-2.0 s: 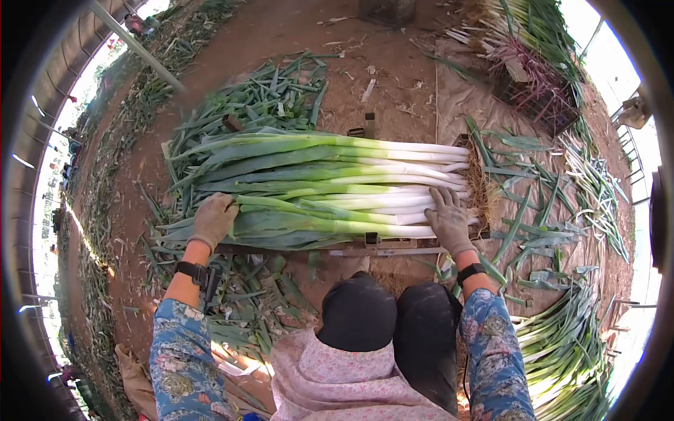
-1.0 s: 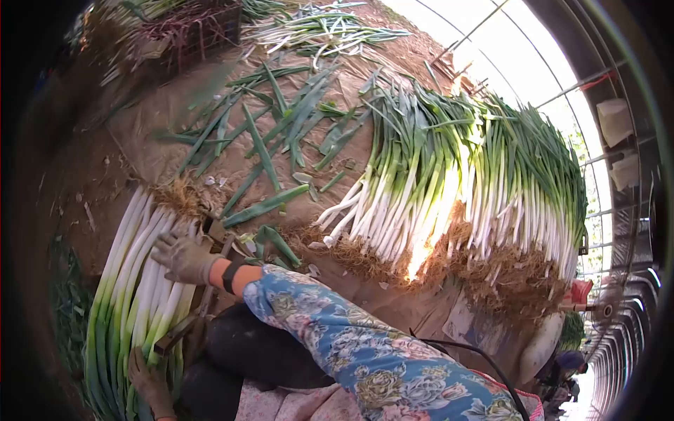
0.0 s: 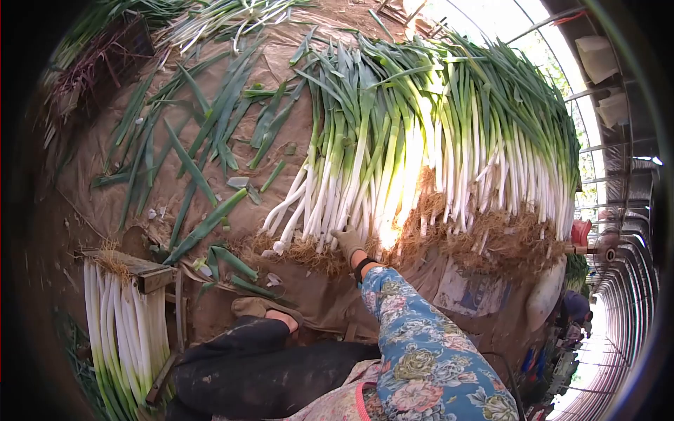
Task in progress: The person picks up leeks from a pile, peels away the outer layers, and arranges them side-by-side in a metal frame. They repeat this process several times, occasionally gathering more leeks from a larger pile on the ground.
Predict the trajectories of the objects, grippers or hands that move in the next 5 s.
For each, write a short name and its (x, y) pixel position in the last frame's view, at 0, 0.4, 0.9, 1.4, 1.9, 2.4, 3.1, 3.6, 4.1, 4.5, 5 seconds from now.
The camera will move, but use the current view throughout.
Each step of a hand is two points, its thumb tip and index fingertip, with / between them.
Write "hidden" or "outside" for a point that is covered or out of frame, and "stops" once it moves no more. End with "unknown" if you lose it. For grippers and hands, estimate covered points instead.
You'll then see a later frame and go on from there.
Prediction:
slender leek with green leaves: (361, 147) (361, 147) (361, 141) (317, 146) stops
thick leek with bare white tip: hidden hidden hidden hidden (391, 154) (387, 165) (368, 152) (335, 182) (251, 307) hidden outside
left hand: (171, 380)/(159, 372) (247, 310)/(237, 303) (260, 299)/(252, 292) (265, 296)/(257, 289) (269, 295)/(261, 288) (267, 294)/(258, 288) (243, 326)/(232, 321) (252, 415)/(222, 395) outside outside unknown
right hand: (332, 229)/(343, 227) (335, 227)/(346, 225) (335, 211)/(349, 209) (348, 199)/(361, 196) (363, 225)/(365, 224) (376, 206)/(384, 199) (350, 207)/(356, 210) (265, 270)/(261, 273) (237, 228)/(234, 239) unknown

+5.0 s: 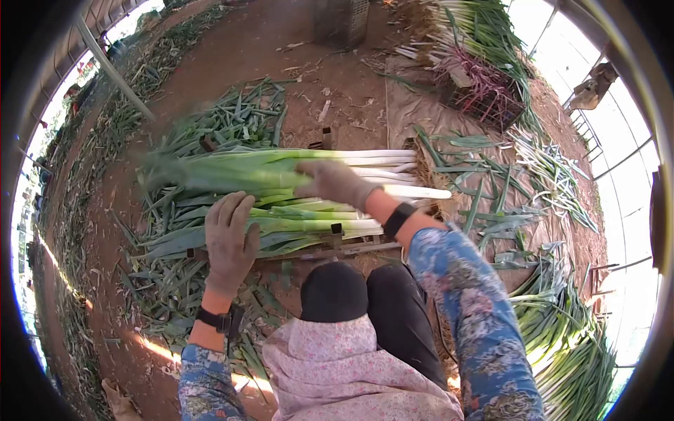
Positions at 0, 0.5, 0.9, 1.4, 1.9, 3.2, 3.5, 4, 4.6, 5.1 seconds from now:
thick leek with bare white tip: (295, 179) (310, 207) (324, 207) (315, 217) (324, 220) (311, 222) (319, 213) (319, 213) hidden hidden
leek with pale green neck: hidden hidden hidden hidden hidden (530, 284) (530, 311) (529, 334) (522, 308) (516, 303)
left hand: (256, 228)/(252, 198) (270, 216)/(276, 194) (277, 218)/(282, 196) (286, 225)/(291, 205) (294, 224)/(301, 204) (298, 226)/(302, 206) (293, 224)/(302, 206) (275, 217)/(285, 198) (273, 211)/(278, 194) (287, 220)/(289, 203)
right hand: (297, 195)/(298, 172) (341, 215)/(344, 201) (371, 210)/(373, 198) (377, 219)/(379, 206) (385, 215)/(388, 199) (388, 208)/(395, 187) (389, 213)/(398, 194) (480, 346)/(483, 349) (483, 310)/(479, 316) (495, 360)/(497, 366)

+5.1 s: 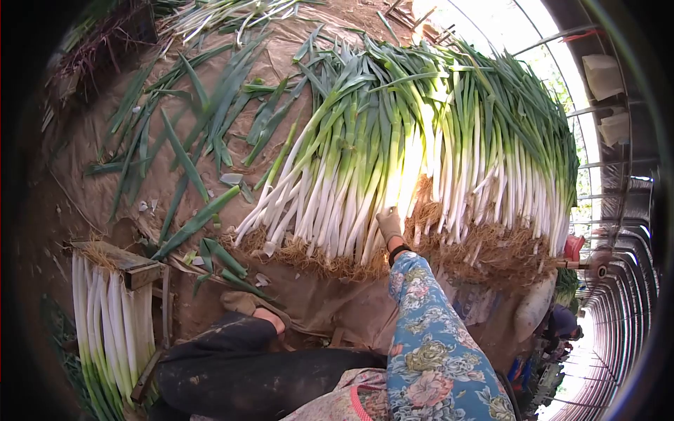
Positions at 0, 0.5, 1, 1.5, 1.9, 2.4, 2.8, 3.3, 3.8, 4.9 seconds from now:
thick leek with bushy roots: (395, 158) (393, 142) (428, 146) (526, 214) (528, 226) (421, 379) hidden hidden hidden hidden
left hand: (140, 391)/(126, 383) (141, 387)/(126, 380) (105, 401)/(89, 394) (394, 370)/(413, 336) (365, 389)/(390, 361) unknown
right hand: (377, 211)/(388, 209) (365, 198)/(365, 203) (412, 194)/(400, 202) (402, 283)/(376, 288) (393, 336)/(366, 341) (288, 265)/(291, 240) unknown

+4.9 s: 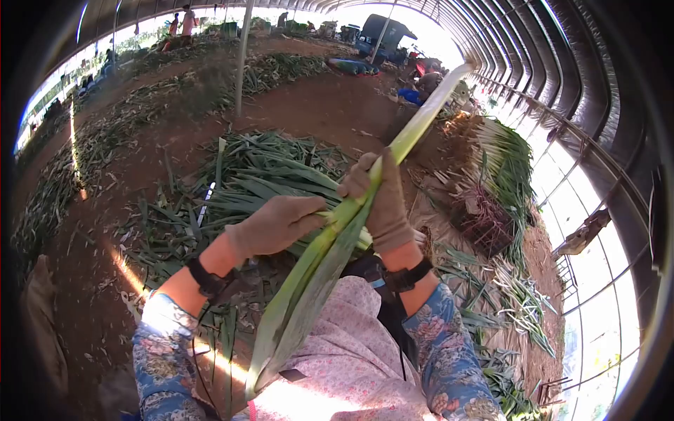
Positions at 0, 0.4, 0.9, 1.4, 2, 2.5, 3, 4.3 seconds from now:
thick leek with bushy roots: (381, 168) (378, 187) (342, 197) (357, 228) (372, 233) (368, 231) stops
left hand: (320, 224)/(317, 216) (263, 233)/(262, 200) (303, 202)/(318, 185) (340, 215)/(351, 214) (347, 225)/(354, 217) (352, 225)/(357, 221) (353, 226)/(357, 221) (357, 238)/(361, 223)
right hand: (392, 147)/(369, 167) (367, 173)/(360, 184) (431, 194)/(422, 194) (418, 254)/(410, 256) (415, 254)/(417, 251) (379, 242)/(383, 235) (385, 245)/(386, 239) (404, 258)/(412, 250)

